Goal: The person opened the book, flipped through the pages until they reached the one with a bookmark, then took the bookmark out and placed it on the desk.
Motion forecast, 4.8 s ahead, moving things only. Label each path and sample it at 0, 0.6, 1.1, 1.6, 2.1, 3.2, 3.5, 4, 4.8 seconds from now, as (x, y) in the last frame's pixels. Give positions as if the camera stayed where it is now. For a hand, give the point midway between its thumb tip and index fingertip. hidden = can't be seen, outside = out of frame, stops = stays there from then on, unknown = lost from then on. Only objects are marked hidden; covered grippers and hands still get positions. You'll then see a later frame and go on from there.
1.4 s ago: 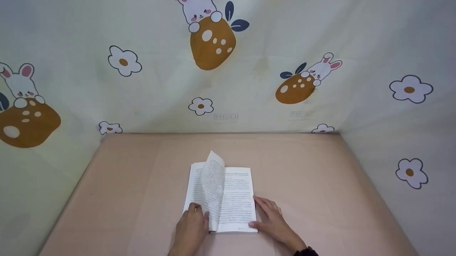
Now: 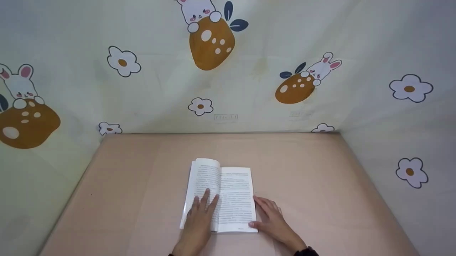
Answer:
left hand: (209, 212) (223, 219) (229, 222) (229, 223) (229, 224) (225, 223) (224, 218) (219, 209) (200, 196)

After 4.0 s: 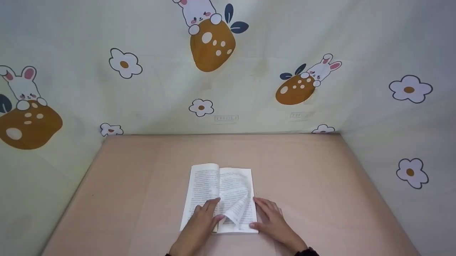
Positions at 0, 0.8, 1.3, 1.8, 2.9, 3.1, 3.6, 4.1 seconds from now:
left hand: (219, 210) (201, 197) (200, 213) (197, 212) (221, 218) (227, 219) (229, 224) (230, 225)

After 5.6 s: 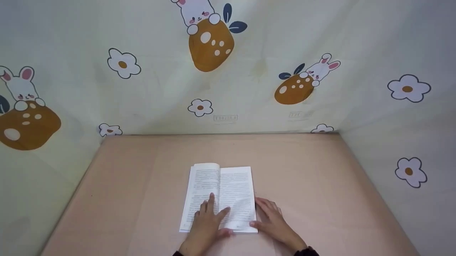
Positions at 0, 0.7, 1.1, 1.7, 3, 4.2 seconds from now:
left hand: (228, 224) (219, 216) (207, 211) (195, 214) (224, 222) (234, 225)

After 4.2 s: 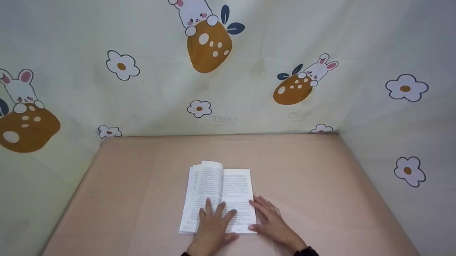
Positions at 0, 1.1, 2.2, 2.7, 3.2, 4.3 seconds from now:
left hand: (234, 226) (232, 225) (225, 220) (217, 211) (206, 213) (197, 211)

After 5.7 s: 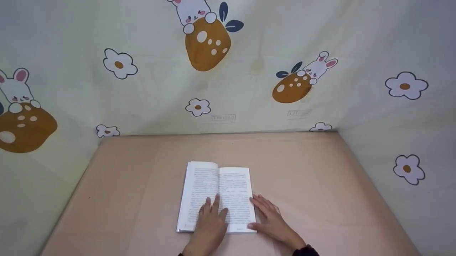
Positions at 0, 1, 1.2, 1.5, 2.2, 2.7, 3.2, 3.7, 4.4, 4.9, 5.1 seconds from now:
left hand: (224, 220) (229, 224) (228, 224) (228, 223) (215, 216) (214, 212) (208, 205) (201, 210) (209, 210) (210, 212) (215, 208)

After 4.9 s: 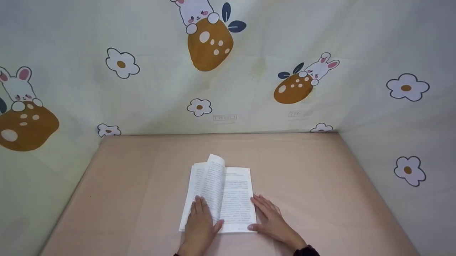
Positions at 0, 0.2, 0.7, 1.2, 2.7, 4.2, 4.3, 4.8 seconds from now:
left hand: (211, 212) (216, 208) (215, 208) (217, 214) (226, 224) (208, 212) (207, 211) (194, 213)

